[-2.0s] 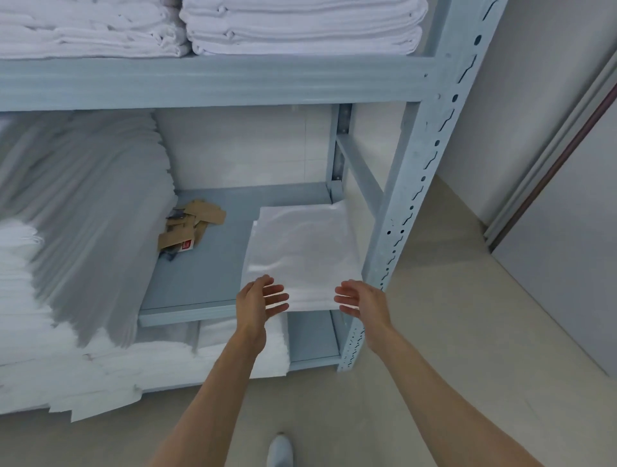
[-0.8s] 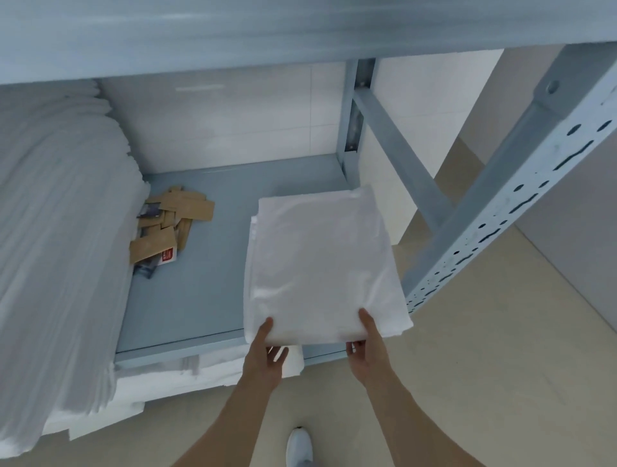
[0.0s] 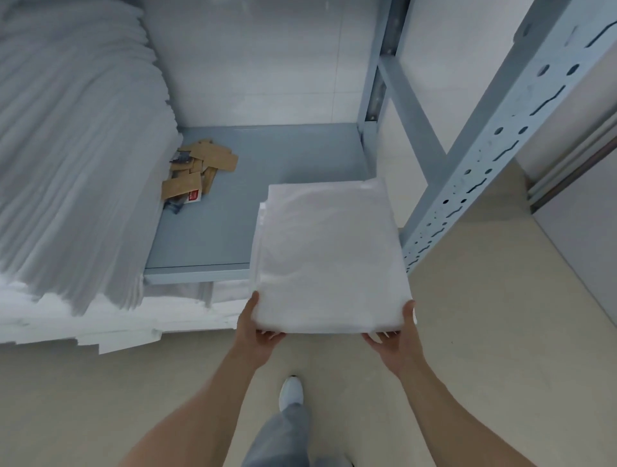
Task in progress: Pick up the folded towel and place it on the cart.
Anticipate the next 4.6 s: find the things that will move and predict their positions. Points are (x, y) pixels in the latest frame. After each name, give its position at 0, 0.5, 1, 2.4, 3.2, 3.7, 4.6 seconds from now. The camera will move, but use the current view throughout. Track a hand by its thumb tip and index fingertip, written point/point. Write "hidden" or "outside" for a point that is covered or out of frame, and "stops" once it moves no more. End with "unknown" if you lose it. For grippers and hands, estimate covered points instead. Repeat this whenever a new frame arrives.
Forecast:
folded white towel stack: (331, 258) (333, 255) (332, 255) (364, 397) outside outside outside
left hand: (265, 294)/(274, 301) (267, 259)/(286, 277) (282, 238)/(290, 253) (304, 369)/(284, 354) outside outside outside
right hand: (407, 299)/(390, 300) (400, 268)/(382, 278) (395, 239)/(381, 250) (447, 368)/(445, 357) outside outside outside

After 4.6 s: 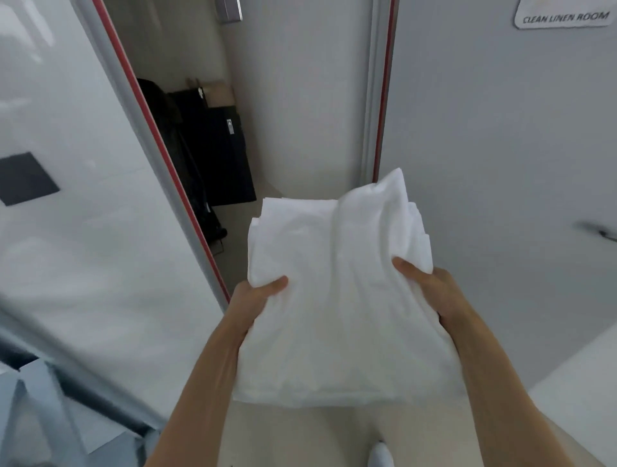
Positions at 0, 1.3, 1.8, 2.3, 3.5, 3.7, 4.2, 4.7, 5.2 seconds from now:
folded white towel stack: (342, 299) (278, 112) (264, 89) (251, 81) (212, 77) (207, 77) (205, 81) (208, 99) (209, 126)
left hand: (290, 277)/(282, 282) (259, 113)/(257, 119) (247, 95)/(247, 100) (237, 83)/(234, 86) (203, 94)/(201, 98) (199, 97)/(198, 100) (205, 110)/(206, 114) (212, 122)/(212, 129) (213, 150)/(213, 154)
right hand: (392, 256)/(396, 264) (295, 101)/(300, 111) (276, 84)/(279, 92) (262, 73)/(266, 81) (213, 83)/(216, 85) (207, 88)/(207, 92) (198, 102)/(199, 105) (203, 120)/(203, 120) (204, 143)/(203, 146)

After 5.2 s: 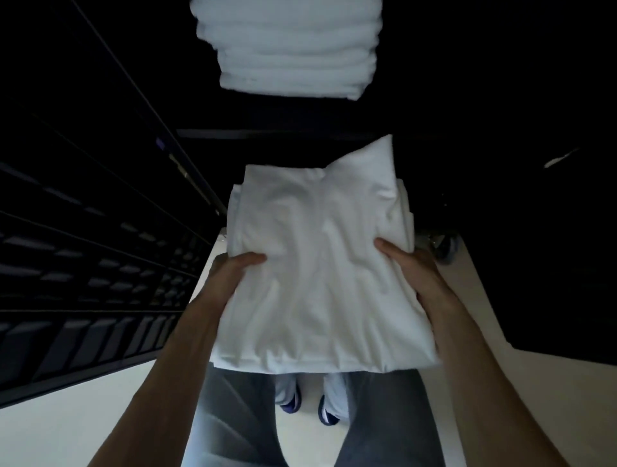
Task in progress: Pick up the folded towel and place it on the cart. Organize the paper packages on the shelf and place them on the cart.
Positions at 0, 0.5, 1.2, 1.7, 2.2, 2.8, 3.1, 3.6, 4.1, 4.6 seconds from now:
folded white towel stack: (321, 265) (313, 230) (301, 199) (298, 183) (297, 181) (288, 176) stops
left hand: (267, 260)/(267, 257) (278, 232)/(277, 228) (266, 164)/(266, 161) (261, 161)/(249, 151) (293, 163)/(287, 145) (274, 176)/(262, 159) (262, 192)/(252, 184) (217, 227)/(212, 241) outside unknown
right hand: (376, 238)/(386, 239) (356, 217)/(366, 217) (337, 152)/(342, 151) (339, 149)/(349, 144) (310, 157)/(319, 140) (322, 171)/(336, 152) (317, 174)/(334, 164) (286, 194)/(304, 206) (30, 136)/(85, 178) unknown

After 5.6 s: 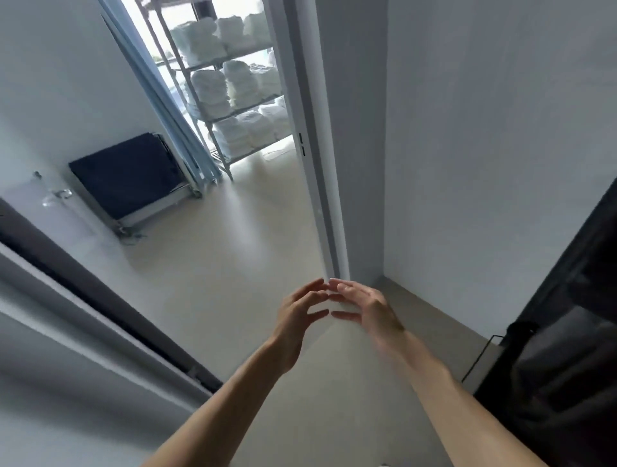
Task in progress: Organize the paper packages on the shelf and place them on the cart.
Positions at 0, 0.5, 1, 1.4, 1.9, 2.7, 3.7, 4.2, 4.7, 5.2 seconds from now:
left hand: (325, 297)/(330, 282) (290, 198)/(298, 191) (219, 174)/(226, 168) (181, 142)/(187, 138) (178, 117)/(182, 114) (194, 95)/(199, 93) (242, 77)/(245, 76) (282, 66)/(283, 66) (312, 66)/(312, 67) (339, 70)/(339, 72)
right hand: (339, 288)/(328, 282) (298, 187)/(291, 190) (228, 167)/(222, 169) (187, 136)/(182, 136) (183, 113)/(178, 115) (199, 93)/(195, 94) (252, 73)/(250, 74) (289, 64)/(289, 65) (315, 67)/(315, 68) (339, 71)/(340, 73)

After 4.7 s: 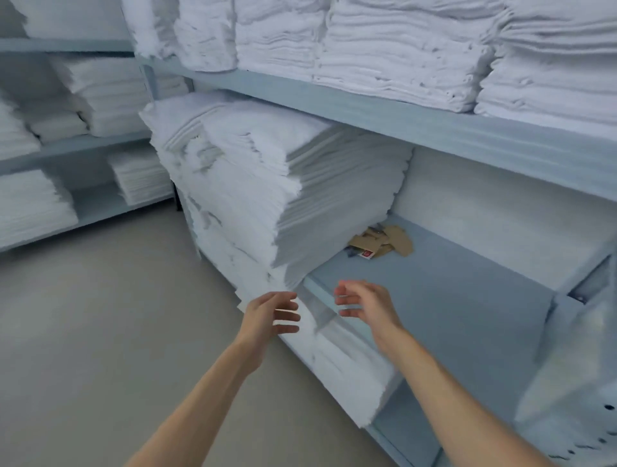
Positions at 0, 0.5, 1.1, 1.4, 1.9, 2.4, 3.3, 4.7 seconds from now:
small blue and silver sachet: (352, 252) (352, 252) (352, 252) (352, 252) (352, 252) (351, 258) (350, 267) hidden
small blue and silver sachet: hidden hidden (377, 229) (377, 229) (377, 229) (378, 230) (410, 261) (420, 326)
large brown Glow Up packet: (364, 244) (364, 244) (364, 244) (364, 244) (364, 244) (356, 239) (361, 259) (382, 297)
small brown rectangular packet: hidden hidden hidden hidden hidden hidden (406, 250) (393, 251)
bunch of square brown packets: (399, 240) (399, 240) (399, 240) (399, 240) (399, 240) (398, 242) (423, 258) (452, 322)
slim brown paper packets: hidden (383, 252) (383, 252) (383, 252) (383, 252) (383, 252) (399, 283) (441, 296)
left hand: (289, 300)/(297, 301) (326, 246)/(331, 250) (366, 278)/(371, 279) (368, 265)/(373, 261) (394, 249)/(392, 246) (391, 243)/(388, 232) (391, 270)/(392, 260) (374, 270)/(369, 275)
right hand: (345, 286)/(338, 289) (367, 244)/(362, 247) (382, 289)/(380, 286) (389, 283)/(391, 278) (405, 258)/(405, 258) (398, 249)/(405, 242) (410, 263)/(417, 258) (396, 288)/(400, 276)

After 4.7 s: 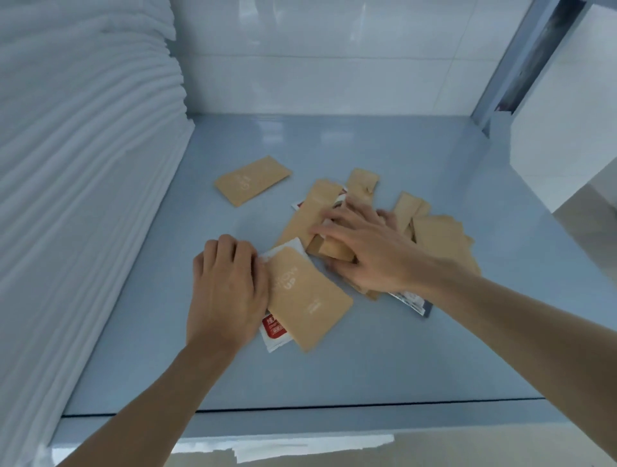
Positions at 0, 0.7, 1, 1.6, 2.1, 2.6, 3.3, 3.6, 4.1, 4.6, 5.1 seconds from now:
small blue and silver sachet: hidden (272, 282) (268, 281) (254, 290) (418, 339) (516, 354) (555, 352) (552, 358) stops
small blue and silver sachet: (415, 301) (405, 287) (397, 284) (398, 281) (461, 302) (512, 358) (507, 352) (511, 355) hidden hidden hidden
large brown Glow Up packet: (307, 297) (333, 307) (346, 317) (346, 317) (346, 317) (346, 317) (346, 317) (346, 317) (299, 281) (288, 276) (291, 277)
bunch of square brown packets: (446, 243) (446, 243) (446, 243) (446, 243) (446, 243) (446, 243) (446, 243) (446, 243) (465, 245) (448, 240) (417, 230)
white sachet with red label: (275, 325) (288, 322) (307, 316) stops
white sachet with round logo: (337, 199) (343, 218) stops
long narrow brown paper packet: (359, 191) (369, 222) stops
slim brown paper packets: (405, 214) (404, 239) stops
left hand: (254, 257)/(248, 270) (295, 276)/(270, 240) (279, 269)/(268, 258) (254, 286)/(243, 266) (400, 296)/(391, 288) (467, 335)/(469, 329) (500, 327)/(489, 309) (430, 326)/(447, 313) (358, 305)/(345, 294) (352, 301)/(340, 295) (347, 302)/(340, 298)
right hand: (323, 258)/(311, 226) (398, 308)/(404, 277) (400, 305)/(399, 286) (405, 295)/(405, 285) (488, 309)/(473, 315) (532, 381)/(535, 361) (535, 353)/(546, 352) (539, 358)/(558, 340) (411, 271)/(415, 240) (492, 237)/(481, 223) (423, 255)/(441, 235)

